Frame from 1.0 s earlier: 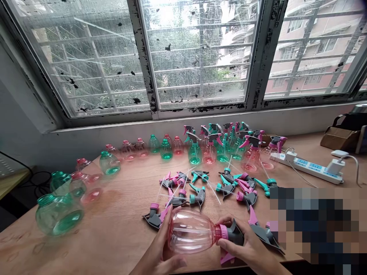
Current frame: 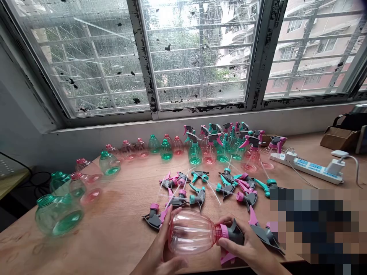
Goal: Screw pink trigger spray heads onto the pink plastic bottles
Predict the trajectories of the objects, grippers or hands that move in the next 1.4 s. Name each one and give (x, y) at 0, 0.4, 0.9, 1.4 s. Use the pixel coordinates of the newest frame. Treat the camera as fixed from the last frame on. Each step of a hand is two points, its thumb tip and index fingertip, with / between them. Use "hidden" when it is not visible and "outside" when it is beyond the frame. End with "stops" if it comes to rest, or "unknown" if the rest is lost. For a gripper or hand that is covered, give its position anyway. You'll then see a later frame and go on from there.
left hand: (183, 260)/(172, 207) (183, 253)/(172, 208) (181, 251)/(174, 209) (181, 250)/(174, 208)

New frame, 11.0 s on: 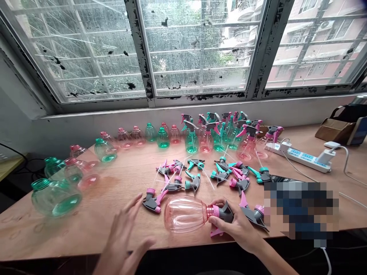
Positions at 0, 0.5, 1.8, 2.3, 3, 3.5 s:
pink plastic bottle: (185, 215) (187, 207) (189, 205) (188, 207) (189, 207) (192, 207)
left hand: (160, 228)/(150, 194) (181, 220)/(169, 191) (171, 217)/(171, 209) (172, 219)/(171, 207) (179, 226)/(173, 202) (178, 225)/(174, 209)
right hand: (209, 217)/(211, 211) (209, 215)/(210, 210) (213, 209)/(213, 211) (213, 209)/(212, 220) (214, 209)/(214, 209) (215, 205)/(216, 204)

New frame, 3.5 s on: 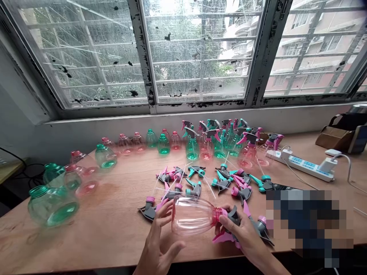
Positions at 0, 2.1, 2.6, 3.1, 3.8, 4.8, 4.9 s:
pink plastic bottle: (193, 217) (191, 236) (190, 244) (222, 215) (241, 153) (230, 158) (230, 158)
pink and gray trigger spray head: (231, 218) hidden hidden hidden (262, 139) (238, 139) (238, 139)
left hand: (179, 237)/(175, 219) (167, 218)/(166, 199) (173, 256)/(174, 207) (218, 266)/(198, 182) (240, 181)/(238, 173) (164, 177)/(162, 162) (142, 180)/(140, 167)

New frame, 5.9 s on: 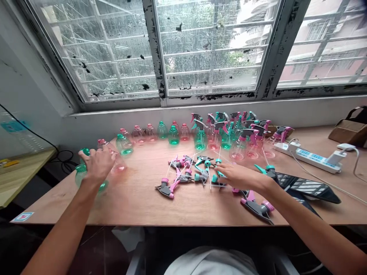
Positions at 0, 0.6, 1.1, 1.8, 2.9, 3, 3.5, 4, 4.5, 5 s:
pink plastic bottle: (115, 163) (154, 170) (194, 195) (198, 198) (199, 196) (199, 195) (201, 190) (199, 193) stops
pink and gray trigger spray head: (244, 192) (241, 187) (242, 186) (256, 179) (235, 202) (235, 202) (233, 197) (231, 199) stops
left hand: (118, 153)/(112, 148) (161, 175)/(146, 160) (199, 213)/(190, 183) (202, 215)/(193, 185) (201, 213)/(185, 176) (199, 209)/(187, 178) (192, 197)/(185, 175) (196, 205)/(182, 175) (194, 204)/(178, 175) (191, 203)/(176, 175)

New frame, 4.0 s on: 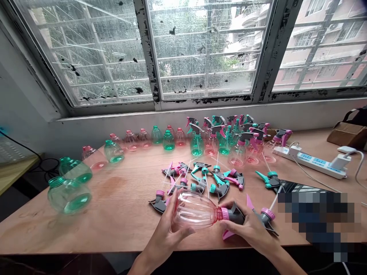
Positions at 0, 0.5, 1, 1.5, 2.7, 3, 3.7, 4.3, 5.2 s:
left hand: (192, 226)/(176, 187) (190, 225)/(172, 187) (186, 224)/(169, 187) (193, 231)/(176, 187) stops

